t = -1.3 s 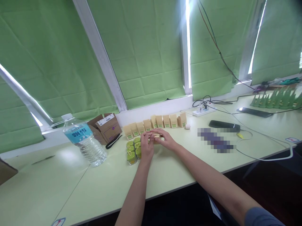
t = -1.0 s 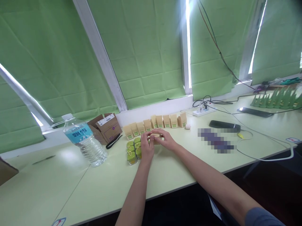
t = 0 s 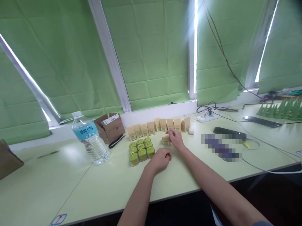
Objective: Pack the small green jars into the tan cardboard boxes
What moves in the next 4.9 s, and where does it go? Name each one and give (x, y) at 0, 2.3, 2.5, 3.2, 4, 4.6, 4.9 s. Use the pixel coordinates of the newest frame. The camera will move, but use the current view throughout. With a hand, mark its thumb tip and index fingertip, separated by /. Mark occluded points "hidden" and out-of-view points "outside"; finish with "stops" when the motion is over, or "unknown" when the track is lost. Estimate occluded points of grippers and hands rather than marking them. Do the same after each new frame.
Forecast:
tan cardboard box: (132, 133) (163, 147) (160, 146) (159, 146) (160, 149) stops
small green jar: (151, 152) (168, 129) (166, 131) (168, 129) (163, 133) stops
left hand: (166, 157)/(171, 160) (157, 138)/(162, 137) (156, 141)/(161, 138) (154, 141)/(159, 136) (158, 143)/(162, 141) (158, 144)/(157, 140) (157, 143)/(155, 140)
right hand: (168, 131)/(166, 135) (166, 129)/(165, 131) (164, 131)/(164, 133) (169, 128)/(167, 129) (161, 133)/(162, 137) (164, 130)/(163, 135) (158, 137)/(159, 136)

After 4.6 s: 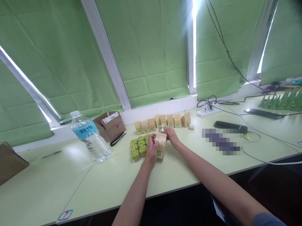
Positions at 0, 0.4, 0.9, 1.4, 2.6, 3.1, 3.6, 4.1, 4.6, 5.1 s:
tan cardboard box: (160, 145) (159, 145) (158, 143) (157, 141) (159, 141) (159, 138) (161, 142) stops
right hand: (163, 126)/(163, 131) (158, 133)/(159, 132) (158, 133)/(157, 132) (158, 133)/(156, 131) (158, 133)/(155, 138) (159, 135)/(154, 136) (163, 130)/(157, 138) (164, 129)/(159, 138) (163, 131)/(158, 138) (160, 133)/(158, 141)

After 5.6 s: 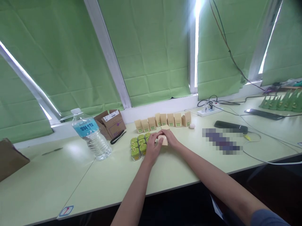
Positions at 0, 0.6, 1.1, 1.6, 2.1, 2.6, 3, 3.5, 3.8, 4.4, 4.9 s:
tan cardboard box: (162, 141) (161, 141) (161, 139) (161, 135) (160, 130) stops
tan cardboard box: (145, 125) (145, 125) (145, 125) (145, 125) (145, 125) (145, 123) (147, 124) (150, 124) (152, 135) (147, 137) (148, 144)
small green jar: hidden hidden (150, 141) (150, 141) (150, 141) (150, 141) (150, 141) (150, 141) (151, 142) (155, 144) (158, 139)
left hand: (162, 138)/(163, 134) (164, 139)/(162, 136) (165, 144)/(164, 152) (165, 148)/(169, 147) (157, 130)/(159, 131) (145, 128)/(144, 119) (146, 127)/(146, 125) (145, 122)/(142, 120) (146, 133)/(146, 136) (142, 134)/(140, 133) (141, 136)/(140, 135)
right hand: (162, 130)/(159, 136) (163, 129)/(160, 133) (165, 128)/(162, 131) (162, 134)/(159, 135) (159, 140)/(158, 144) (160, 141)/(158, 143) (159, 142)/(158, 144) (156, 142)/(155, 138) (154, 147)/(152, 138) (151, 149)/(152, 138) (157, 143)/(156, 139)

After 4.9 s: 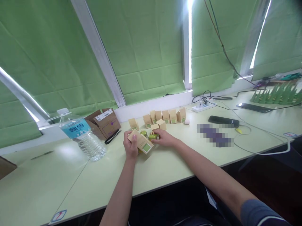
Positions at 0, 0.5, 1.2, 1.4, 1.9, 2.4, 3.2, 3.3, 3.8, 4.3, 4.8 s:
tan cardboard box: (143, 143) (153, 143) (155, 144) stops
small green jar: (153, 137) (155, 128) (155, 127) (156, 128) (157, 129) (156, 132) hidden hidden hidden hidden hidden
left hand: (134, 135)/(134, 134) (152, 139)/(151, 135) (154, 140)/(154, 136) (154, 139)/(154, 137) (153, 139)/(153, 135) (154, 139)/(153, 135) (151, 138)/(152, 133) (150, 138)/(152, 134) (153, 138)/(155, 134) (156, 140)/(158, 137) (157, 142)/(161, 139)
right hand: (151, 141)/(151, 137) (154, 128)/(153, 125) (152, 130)/(153, 125) (153, 132)/(153, 126) (156, 131)/(153, 127) (156, 134)/(153, 134) (154, 137)/(151, 136) (154, 137)/(152, 137) (153, 136)/(152, 140) (153, 135)/(154, 141) (154, 132)/(157, 139)

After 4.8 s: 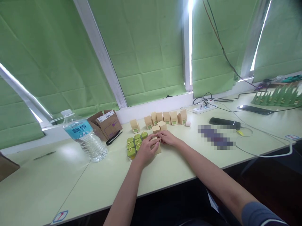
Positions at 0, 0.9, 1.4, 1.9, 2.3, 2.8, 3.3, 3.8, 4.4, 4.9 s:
tan cardboard box: (157, 146) (159, 139) (168, 131) stops
tan cardboard box: (182, 117) (182, 117) (182, 117) (182, 117) (182, 117) (182, 117) (182, 117) (181, 118) (178, 110) (154, 143)
small green jar: (132, 153) (132, 153) (142, 149) (151, 146) (154, 143) (153, 141) (154, 142) (151, 146) (149, 147) (140, 138)
left hand: (158, 143)/(162, 140) (156, 141)/(156, 138) (137, 140)/(141, 140) (145, 142)/(150, 142) (151, 141)/(151, 142) (149, 139)/(150, 140) (150, 140)/(150, 141) (150, 140)/(151, 142) (149, 140)/(150, 142) (135, 135)/(137, 135)
right hand: (156, 133)/(158, 140) (153, 138)/(154, 135) (164, 128)/(163, 129) (151, 154)/(147, 142) (152, 151)/(151, 141) (151, 149)/(151, 141) (151, 152)/(151, 141) (184, 111)/(183, 110) (180, 106)/(178, 101) (158, 142)/(156, 138)

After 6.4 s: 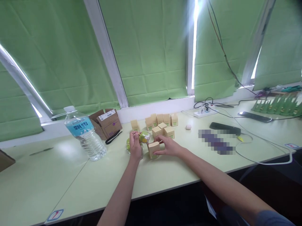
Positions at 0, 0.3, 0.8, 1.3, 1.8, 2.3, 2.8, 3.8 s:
tan cardboard box: (154, 150) (153, 150) (154, 149) (155, 149) (156, 149) (158, 141) (159, 145) (160, 145)
small green jar: (144, 137) (144, 137) (148, 137) (150, 139) hidden hidden hidden hidden
left hand: (136, 133)/(138, 134) (139, 132)/(139, 133) (144, 135)/(145, 135) (149, 137)/(149, 139) (152, 140)/(153, 142) (154, 140)/(155, 141) (155, 143)/(159, 143) (152, 142)/(156, 140)
right hand: (154, 155)/(154, 143) (154, 156)/(153, 144) (154, 155)/(155, 141) (155, 154)/(156, 140) (156, 153)/(154, 139) (159, 140)/(157, 134) (158, 141)/(158, 133) (157, 141)/(154, 138)

